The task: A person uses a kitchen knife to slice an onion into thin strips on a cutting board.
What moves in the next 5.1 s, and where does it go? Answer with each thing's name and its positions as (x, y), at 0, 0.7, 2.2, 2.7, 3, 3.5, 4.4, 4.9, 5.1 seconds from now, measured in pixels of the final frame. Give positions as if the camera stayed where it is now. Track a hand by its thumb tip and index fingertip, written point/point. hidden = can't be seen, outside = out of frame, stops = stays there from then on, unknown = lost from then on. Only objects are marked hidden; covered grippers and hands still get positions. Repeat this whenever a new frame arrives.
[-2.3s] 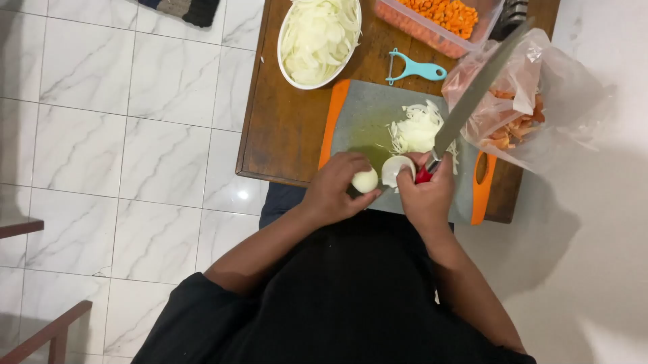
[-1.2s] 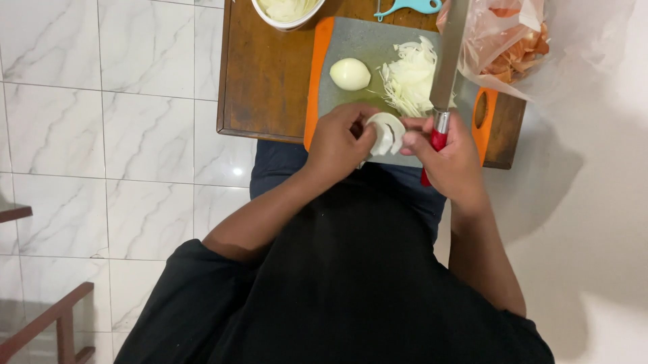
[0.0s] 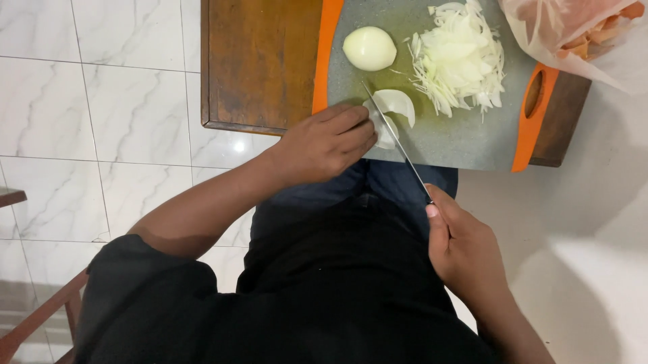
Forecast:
kitchen knife with red handle: (405, 157) (438, 163) (431, 166) (413, 173) (388, 183) (375, 171) (431, 149) (524, 150) (514, 144)
small onion layer piece: (383, 129) (377, 136) (344, 139) (357, 137) (358, 138) (352, 144) (349, 144) (342, 147) (345, 135)
large curved onion layer: (397, 103) (419, 100) (412, 98) stops
left hand: (377, 128)/(377, 126) (368, 156)/(373, 143) (337, 141)/(323, 152) (335, 146)/(350, 137) (346, 152)/(351, 150) (343, 147)/(337, 149) (352, 151)/(350, 142) (346, 158)/(348, 143) (353, 151)/(352, 141)
right hand: (434, 209)/(429, 189) (468, 212)/(460, 190) (433, 216)/(428, 213) (429, 224)/(423, 202) (412, 233)/(400, 200) (410, 227)/(397, 200) (430, 215)/(428, 189) (452, 200)/(427, 181) (436, 191)/(425, 186)

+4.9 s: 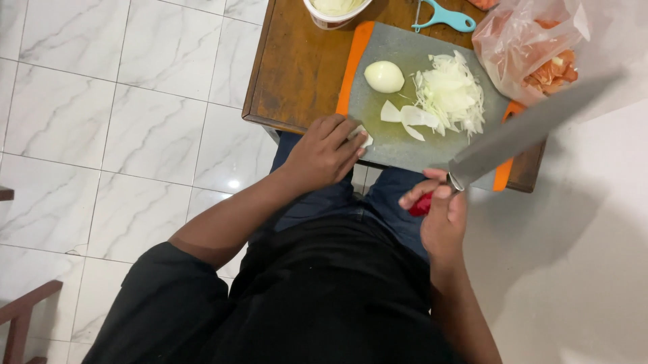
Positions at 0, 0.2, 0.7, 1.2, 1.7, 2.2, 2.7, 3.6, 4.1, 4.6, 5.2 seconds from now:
kitchen knife with red handle: (501, 147) (494, 143) (461, 146) (416, 151) (389, 148) (382, 150) (379, 149) (385, 154) (374, 148) (384, 162) (389, 152)
small onion layer piece: (361, 136) (364, 128) (367, 134) (369, 129) (367, 127) (364, 122) (373, 125) (371, 122) (371, 126) stops
right hand: (447, 185)/(426, 176) (434, 180)/(424, 181) (446, 193)/(422, 190) (428, 187)/(408, 201) (417, 182)/(411, 188) (406, 184)/(405, 193) (401, 183)/(403, 192) (411, 189)/(418, 209) (397, 184)/(407, 203) (413, 197)/(422, 216) (415, 189)/(427, 208)

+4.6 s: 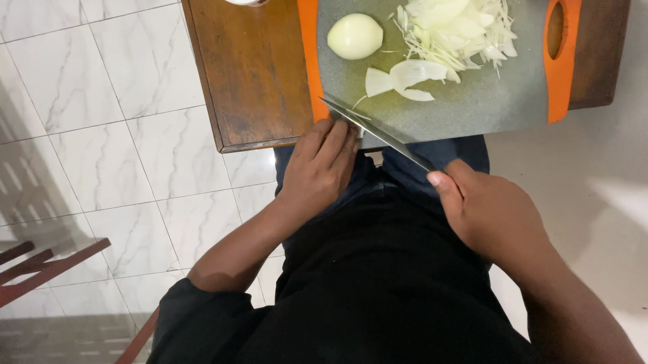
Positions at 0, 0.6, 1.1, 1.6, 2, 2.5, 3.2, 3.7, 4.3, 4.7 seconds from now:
kitchen knife with red handle: (392, 143) (394, 131) (379, 138) (370, 133) (401, 149) (370, 131) (377, 140) (394, 143) (381, 143) (354, 126)
left hand: (357, 141)/(354, 127) (354, 139)/(354, 124) (357, 138)/(354, 129) (356, 136)/(353, 126) (362, 146)/(355, 128) (365, 158)/(356, 130) (368, 156)/(353, 133) (376, 166)/(356, 128) (380, 175)/(353, 133) (379, 178)/(353, 133)
right hand: (438, 179)/(457, 193) (439, 170)/(461, 184) (420, 177)/(443, 192) (409, 167)/(433, 184) (451, 181)/(478, 206) (417, 162)/(445, 181) (416, 178)/(439, 190) (439, 177)/(462, 196) (421, 180)/(445, 190) (396, 156)/(422, 175)

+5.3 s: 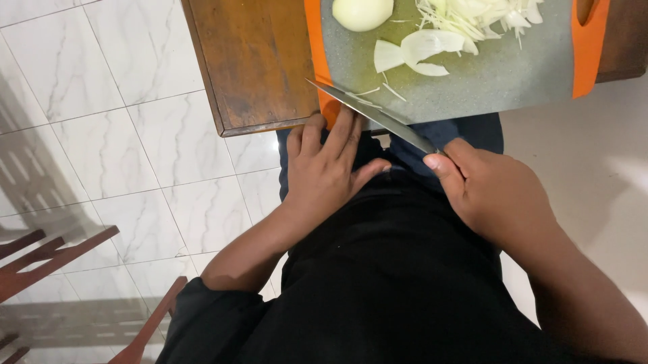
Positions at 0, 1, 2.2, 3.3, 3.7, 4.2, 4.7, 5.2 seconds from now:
kitchen knife with red handle: (388, 122) (400, 125) (399, 129) (371, 119) (395, 127) (388, 129) (371, 117) (385, 129)
left hand: (393, 162)/(359, 112) (395, 174)/(359, 111) (393, 179)/(360, 113) (387, 186)/(358, 116) (388, 186)/(358, 115) (390, 181)/(358, 118) (386, 185)/(360, 117) (394, 189)/(360, 119)
right hand: (437, 164)/(462, 176) (452, 160)/(483, 183) (452, 161)/(485, 183) (417, 156)/(443, 169) (449, 159)/(482, 182) (436, 163)/(464, 180) (421, 149)/(449, 169) (434, 164)/(461, 178)

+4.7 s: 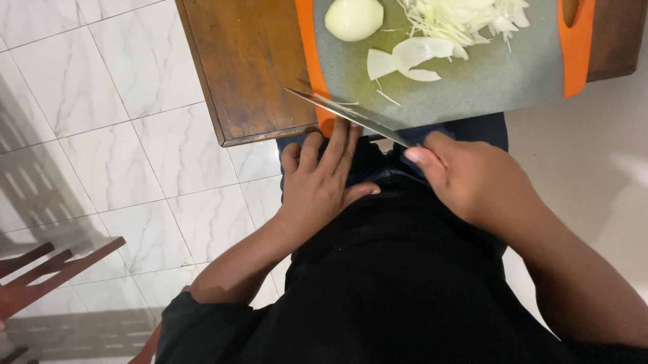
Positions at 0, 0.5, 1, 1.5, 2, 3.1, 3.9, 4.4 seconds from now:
kitchen knife with red handle: (367, 123) (381, 135) (359, 121) (400, 120) (387, 132) (390, 133) (385, 132) (360, 120)
right hand: (416, 153)/(445, 172) (430, 167)/(457, 180) (403, 148)/(431, 169) (452, 157)/(478, 177) (431, 164)/(462, 181) (435, 161)/(470, 184) (434, 158)/(465, 178) (405, 145)/(437, 162)

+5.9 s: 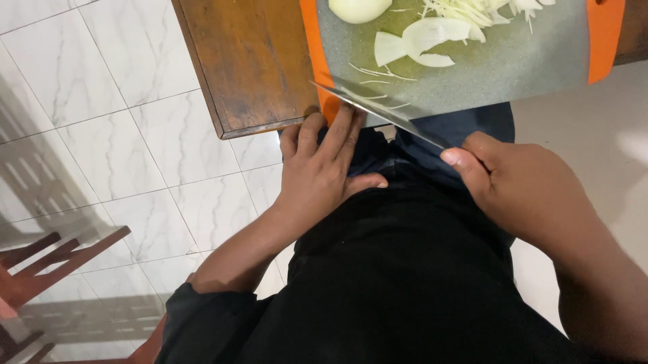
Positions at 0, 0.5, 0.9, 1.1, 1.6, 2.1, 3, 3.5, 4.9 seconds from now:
kitchen knife with red handle: (395, 121) (359, 106) (404, 114) (386, 120) (385, 115) (384, 121) (378, 120) (355, 105) (534, 38)
left hand: (392, 181)/(360, 110) (389, 179)/(358, 113) (388, 184)/(360, 109) (386, 186)/(357, 114) (383, 184)/(357, 110) (384, 184)/(357, 117) (378, 189)/(362, 119) (383, 189)/(360, 118) (382, 46)/(397, 23)
right hand: (454, 151)/(487, 175) (409, 135)/(440, 154) (457, 144)/(492, 170) (443, 151)/(476, 172) (442, 140)/(475, 168) (442, 152)/(474, 174) (436, 153)/(465, 175) (410, 133)/(445, 162) (556, 120)/(507, 137)

